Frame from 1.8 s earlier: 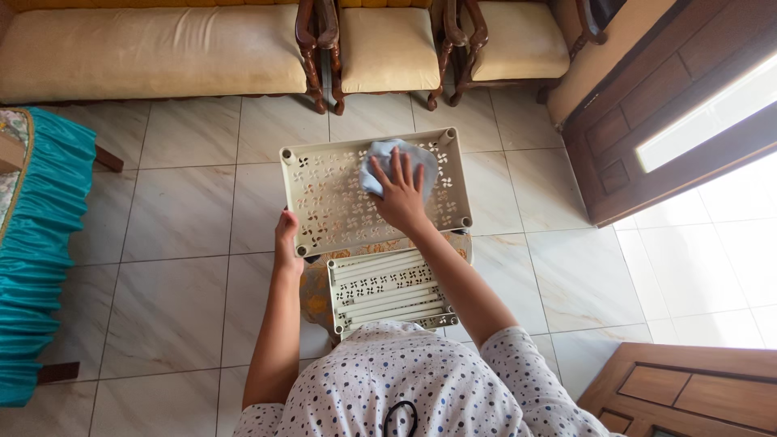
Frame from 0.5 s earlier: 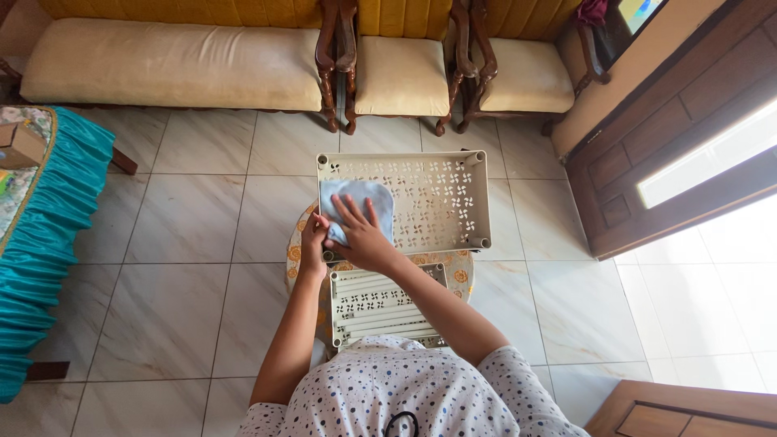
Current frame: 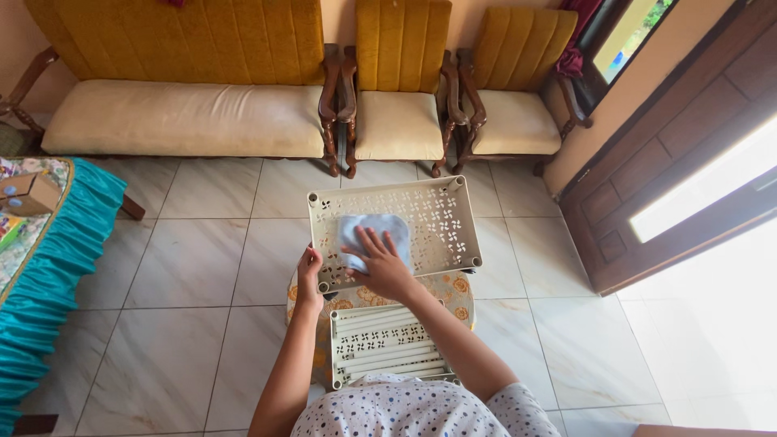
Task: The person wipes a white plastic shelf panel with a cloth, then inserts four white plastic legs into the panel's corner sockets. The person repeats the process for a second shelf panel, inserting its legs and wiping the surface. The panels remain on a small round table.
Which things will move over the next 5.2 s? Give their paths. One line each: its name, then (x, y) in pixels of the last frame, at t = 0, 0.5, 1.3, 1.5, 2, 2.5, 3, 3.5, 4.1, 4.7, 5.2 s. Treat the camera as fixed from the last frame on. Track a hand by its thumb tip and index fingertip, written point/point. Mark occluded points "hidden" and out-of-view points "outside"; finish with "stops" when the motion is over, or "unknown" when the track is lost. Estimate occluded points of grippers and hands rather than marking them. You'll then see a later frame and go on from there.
white plastic shelf panel with black wheels: (393, 233) (385, 237) (397, 243) (394, 241) (382, 224) (386, 224) (383, 212) (362, 223) (380, 246) stops
light blue cloth: (374, 240) (425, 216) (390, 233) (365, 259) (400, 235) (371, 252) (378, 252) (459, 203) (466, 203) (466, 218) (476, 221)
left hand: (316, 248)/(321, 252) (303, 251)/(312, 251) (318, 255)/(321, 260) (313, 255)/(320, 261) (301, 241)/(305, 232) (300, 243)/(315, 234) (304, 242)/(319, 233) (282, 249)/(287, 236) (288, 252)/(297, 243) (281, 249)/(289, 236) (287, 249)/(289, 237)
right hand: (346, 273)/(343, 247) (395, 237)/(403, 205) (360, 259)/(357, 231) (351, 294)/(335, 279) (389, 268)/(370, 243) (368, 293)/(349, 269) (375, 283)/(370, 255) (440, 218)/(455, 197) (467, 197)/(454, 204) (454, 215)/(452, 217) (458, 236)/(456, 231)

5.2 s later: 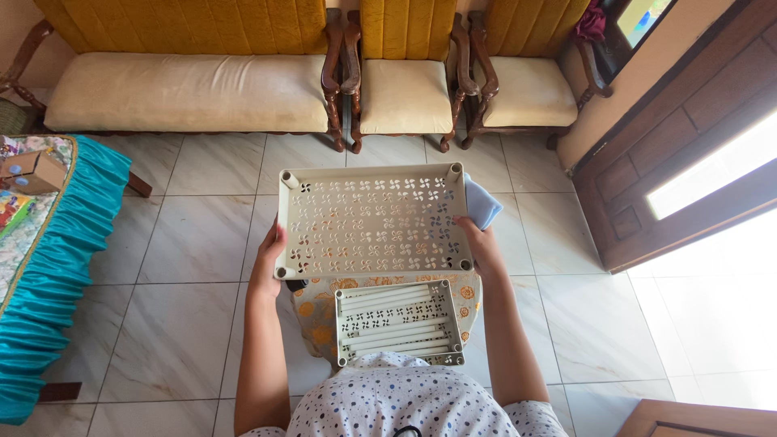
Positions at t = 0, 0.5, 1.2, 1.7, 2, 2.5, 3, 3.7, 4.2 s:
white plastic shelf panel with black wheels: (374, 222) (380, 216) (389, 241) (385, 235) (375, 224) (358, 211) (346, 202) (390, 233) (389, 220)
light blue cloth: (478, 204) (472, 201) (456, 183) (450, 173) (442, 190) (430, 201) (447, 231) (485, 249) (488, 187)
left hand: (282, 228)/(285, 216) (387, 274)/(383, 255) (364, 240)/(366, 258) (329, 221)/(345, 248) (307, 208)/(333, 211) (295, 208)/(314, 201) (293, 214)/(306, 200) (271, 225)/(319, 216) (316, 238)/(323, 212)
right hand: (459, 219)/(457, 214) (451, 217)/(449, 217) (433, 191)/(431, 172) (451, 174)/(452, 174) (436, 188)/(430, 192) (426, 201)/(418, 201) (446, 221)/(431, 216) (472, 214)/(461, 216) (478, 177)/(482, 168)

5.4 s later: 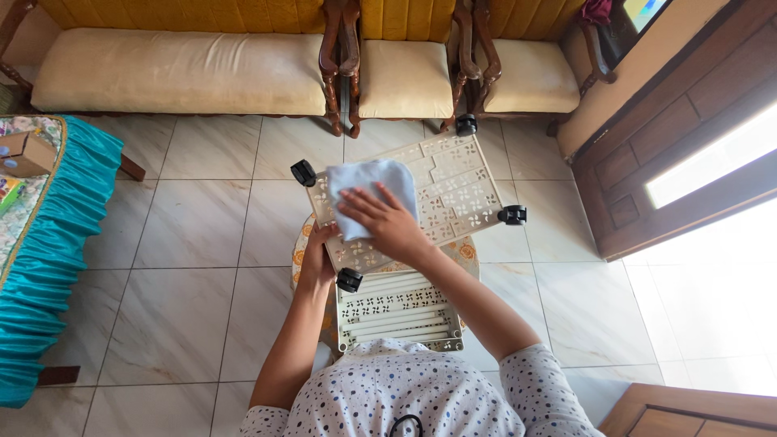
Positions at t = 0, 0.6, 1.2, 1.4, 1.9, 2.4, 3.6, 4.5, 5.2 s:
white plastic shelf panel with black wheels: (407, 202) (386, 186) (389, 194) (383, 190) (387, 191) (386, 192) (376, 197) (378, 207) (400, 208)
light blue cloth: (373, 197) (381, 195) (371, 229) (387, 206) (370, 228) (361, 231) (410, 194) (403, 168) (318, 185)
left hand: (332, 226)/(337, 206) (316, 215)/(320, 200) (317, 216)/(325, 199) (314, 218)/(321, 199) (312, 215)/(320, 198) (315, 221)/(321, 203) (307, 225)/(313, 206) (310, 232)/(318, 212) (324, 226)/(328, 209)
right hand: (357, 238)/(339, 200) (369, 240)/(350, 200) (355, 274)/(336, 235) (370, 237)/(363, 200) (364, 267)/(346, 233) (347, 276)/(325, 237) (378, 228)/(378, 188) (388, 199)/(383, 162) (319, 230)/(289, 198)

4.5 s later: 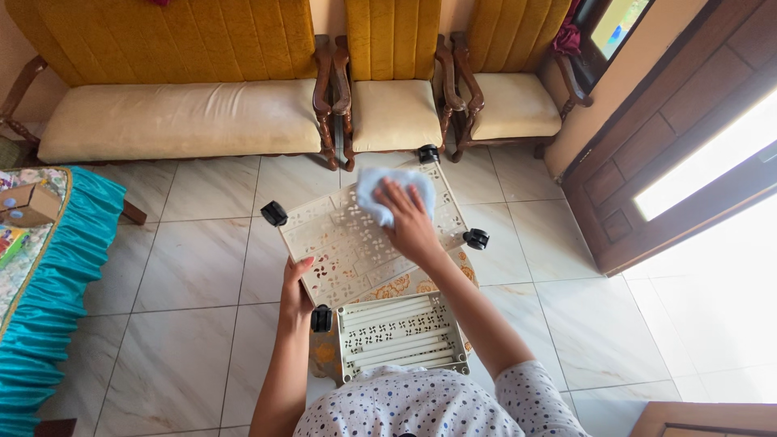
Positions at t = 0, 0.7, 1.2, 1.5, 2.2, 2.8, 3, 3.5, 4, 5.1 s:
white plastic shelf panel with black wheels: (373, 233) (394, 233) (367, 233) (374, 231) (383, 215) (361, 220) (356, 214) (363, 221) (371, 231) (384, 255)
light blue cloth: (395, 194) (314, 214) (385, 147) (404, 162) (337, 274) (423, 254) (440, 257) (461, 222) (464, 234) (450, 222)
left hand: (308, 260)/(315, 240) (322, 254)/(325, 237) (302, 257)/(311, 241) (312, 251)/(320, 233) (324, 246)/(336, 236) (294, 247)/(305, 233) (287, 241)/(300, 229) (286, 238)/(300, 229) (291, 229)/(305, 224) (317, 242)/(317, 234)
right hand: (382, 225)/(375, 190) (316, 257)/(286, 228) (407, 169)/(387, 150) (410, 188)/(393, 164) (349, 310)/(319, 289) (419, 284)/(417, 265) (448, 279)/(447, 259) (468, 210)/(463, 209) (448, 225)/(443, 225) (459, 254)/(464, 233)

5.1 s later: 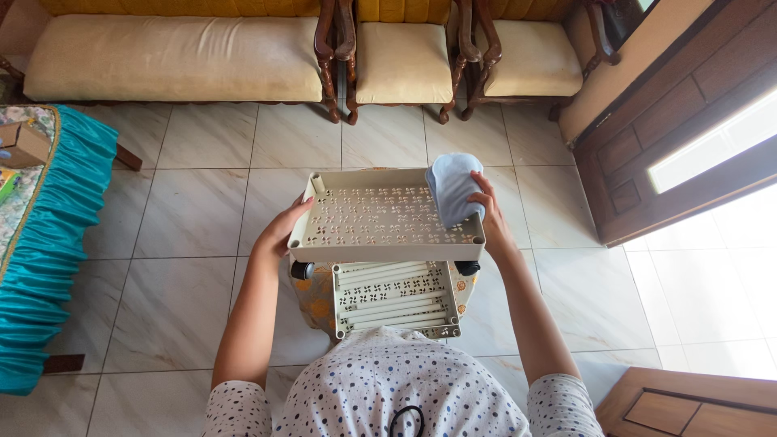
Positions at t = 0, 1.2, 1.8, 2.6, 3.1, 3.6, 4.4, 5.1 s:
white plastic shelf panel with black wheels: (384, 218) (370, 198) (368, 207) (375, 201) (376, 211) (380, 208) (382, 213) (375, 218)
light blue cloth: (455, 187) (390, 291) (389, 299) stops
left hand: (314, 201)/(315, 192) (291, 200)/(289, 181) (295, 205)/(288, 187) (317, 209)/(318, 205) (328, 217)/(326, 212) (334, 209)/(335, 202) (337, 216)/(327, 214) (345, 269)/(333, 252)
right hand: (463, 220)/(469, 199) (395, 275)/(395, 274) (465, 216)/(452, 220) (440, 203)/(440, 205) (429, 208)/(422, 205) (429, 210)/(427, 198) (431, 215)/(437, 210) (376, 307)/(381, 286)

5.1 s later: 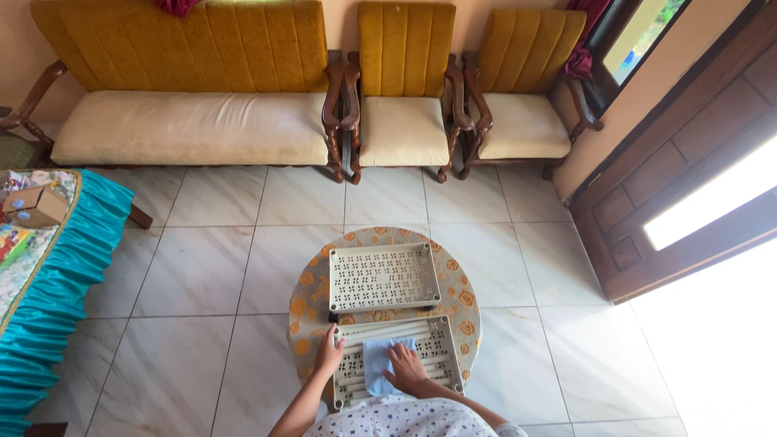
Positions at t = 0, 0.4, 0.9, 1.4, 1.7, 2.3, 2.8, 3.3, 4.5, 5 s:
light blue cloth: (387, 364) (385, 367) (389, 370) (416, 327) (431, 301) (424, 248) (414, 243) (405, 258) (436, 256) (424, 232)
white plastic leg tube: hidden hidden (388, 340) (385, 345) (392, 350) (396, 286) (394, 282) (403, 255) (386, 296) (390, 276)
left hand: (349, 330)/(336, 313) (367, 363)/(367, 343) (363, 353)/(366, 345) (357, 356)/(356, 350) (360, 357)/(365, 349) (374, 323)/(377, 327) (377, 306)/(385, 324) (378, 303)/(385, 324) (347, 318)/(344, 322) (366, 312)/(369, 326)
right hand: (380, 371)/(385, 349) (374, 396)/(379, 360) (386, 377)/(382, 367) (420, 324)/(420, 315) (439, 300)/(435, 294) (428, 242)/(427, 233) (417, 228)/(410, 231) (407, 238)/(397, 245) (421, 247)/(431, 243) (447, 232)/(425, 226)

